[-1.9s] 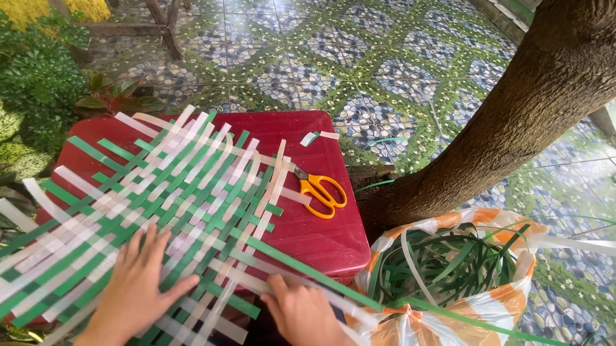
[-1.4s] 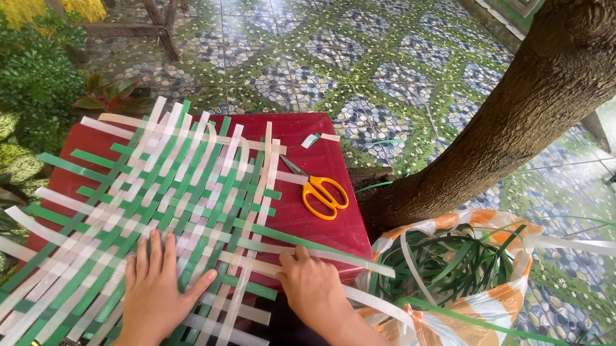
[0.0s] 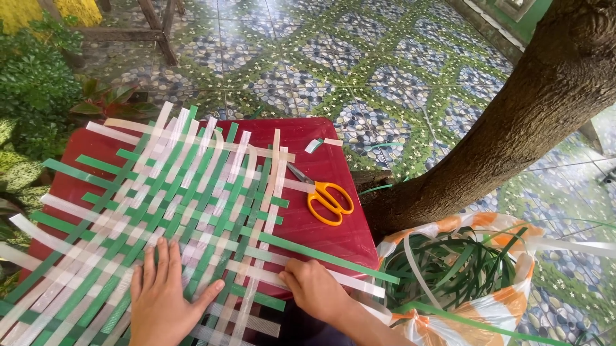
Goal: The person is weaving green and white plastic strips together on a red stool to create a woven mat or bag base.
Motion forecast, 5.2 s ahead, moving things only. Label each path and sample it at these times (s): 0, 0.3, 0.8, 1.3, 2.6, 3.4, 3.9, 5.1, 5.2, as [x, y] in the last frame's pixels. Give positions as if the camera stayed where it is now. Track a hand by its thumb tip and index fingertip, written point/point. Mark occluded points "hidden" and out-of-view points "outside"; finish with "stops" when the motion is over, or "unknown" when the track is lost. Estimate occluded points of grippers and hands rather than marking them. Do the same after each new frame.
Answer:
green and white woven mat: [159, 231] [157, 234] [156, 234] [157, 236] [121, 238] [135, 238] [145, 240] [150, 242] [151, 242]
long white plastic strip: [271, 279] [263, 278] [257, 277] [262, 279] [320, 267] [274, 276] [263, 301] [267, 305] [266, 306]
left hand: [221, 282]/[173, 240] [221, 282]/[173, 240] [221, 281]/[172, 241] [221, 278]/[172, 239] [182, 270]/[117, 254] [201, 283]/[142, 257] [163, 274]/[149, 261] [177, 283]/[165, 265] [177, 283]/[167, 267]
right hand: [279, 274]/[289, 284] [270, 272]/[280, 281] [265, 274]/[273, 281] [269, 274]/[282, 287] [357, 267]/[381, 273] [271, 286]/[283, 270] [266, 310]/[280, 307] [271, 310]/[284, 312] [271, 309]/[286, 313]

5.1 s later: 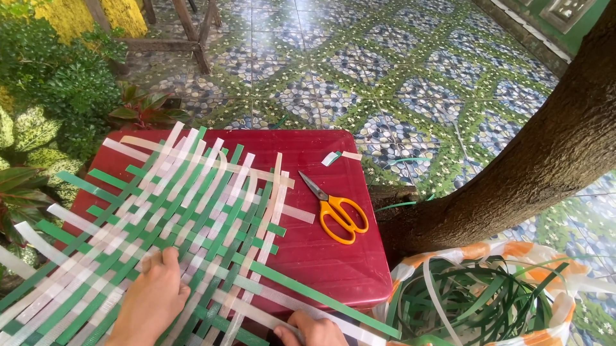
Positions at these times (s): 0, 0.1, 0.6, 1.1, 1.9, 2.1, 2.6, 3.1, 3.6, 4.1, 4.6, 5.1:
green and white woven mat: [162, 246] [163, 246] [159, 244] [158, 244] [156, 243] [155, 245] [157, 244] [150, 247] [165, 264] [169, 251] [169, 246] [169, 245]
long white plastic strip: [269, 322] [269, 323] [265, 320] [260, 319] [243, 313] [240, 313] [235, 309] [222, 303] [336, 311] [271, 294] [266, 291] [258, 291]
left hand: [184, 289]/[174, 270] [183, 289]/[176, 272] [178, 288]/[176, 276] [177, 287]/[175, 274] [174, 287]/[172, 274] [174, 288]/[171, 274] [173, 284]/[171, 271] [175, 287]/[154, 256] [157, 315]/[142, 264] [195, 299]/[160, 252] stops
right hand: [273, 328]/[287, 332] [273, 327]/[288, 333] [270, 321]/[285, 323] [261, 321]/[272, 331] [245, 314]/[251, 323] [243, 313]/[247, 322] [236, 310]/[243, 320] [229, 301]/[236, 310] [251, 297]/[269, 301] [275, 293]/[287, 295] [269, 287]/[278, 289] [262, 287]/[271, 291]

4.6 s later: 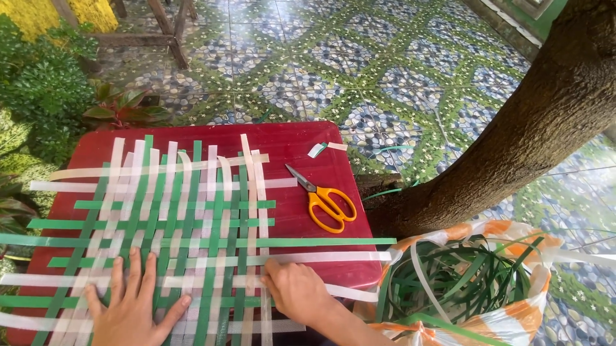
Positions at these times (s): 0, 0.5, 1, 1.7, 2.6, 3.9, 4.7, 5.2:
long white plastic strip: [262, 282] [253, 282] [252, 282] [268, 284] [277, 281] [273, 283] [266, 281] [263, 280]
left hand: [191, 293]/[151, 253] [193, 293]/[151, 253] [164, 273]/[150, 247] [192, 278]/[151, 245] [197, 279]/[153, 244] [177, 282]/[165, 247] [155, 296]/[189, 273] [177, 284]/[177, 280]
right hand: [264, 277]/[273, 279] [257, 278]/[266, 281] [259, 279]/[270, 278] [269, 281]/[294, 294] [280, 280]/[306, 292] [275, 293]/[277, 275] stops

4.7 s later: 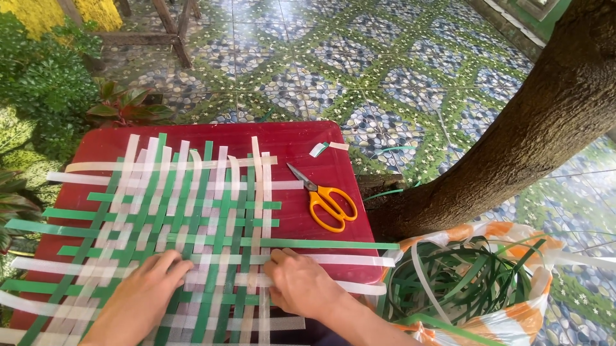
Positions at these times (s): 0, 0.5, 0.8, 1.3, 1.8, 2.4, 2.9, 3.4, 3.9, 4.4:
green and white woven mat: [166, 244] [165, 238] [167, 233] [166, 233] [165, 233] [162, 229] [144, 217] [136, 209] stops
long white plastic strip: [266, 281] [263, 279] [263, 278] [248, 277] [303, 285] [306, 279] [280, 271] [275, 267] [284, 257] [263, 268]
left hand: [155, 293]/[190, 271] [177, 281]/[177, 278] [178, 277]/[179, 271] [211, 282]/[214, 271] [211, 279]/[214, 274] [211, 278]/[211, 272] [172, 296]/[180, 254] [137, 278]/[163, 232] [304, 291]/[288, 298] [323, 282]/[323, 283]
right hand: [273, 291]/[276, 277] [276, 287]/[277, 279] [274, 286]/[275, 279] [254, 285]/[252, 275] [234, 290]/[242, 267] [240, 287]/[243, 270] [352, 310]/[377, 292] [389, 314]/[392, 327] [383, 298]/[381, 305] [365, 216]/[366, 212]

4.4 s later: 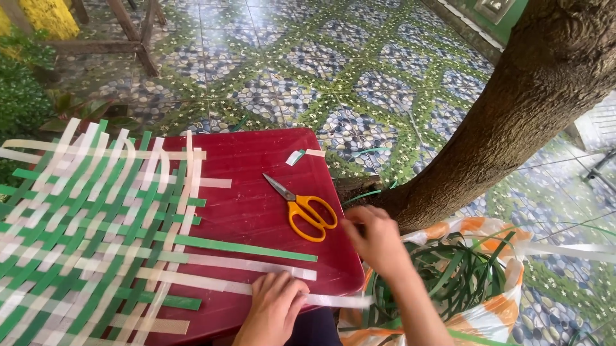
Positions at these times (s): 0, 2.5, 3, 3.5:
orange-handled scissors: [304, 210] [324, 313] [327, 311] [402, 297]
long white plastic strip: [241, 287] [246, 274] [243, 275] [235, 272]
left hand: [304, 296]/[305, 297] [304, 272]/[303, 282] [305, 273]/[305, 283] [314, 288]/[310, 270]
right hand: [343, 225]/[343, 220] [307, 336]/[318, 327] [312, 332]/[320, 324] [373, 314]/[384, 304]

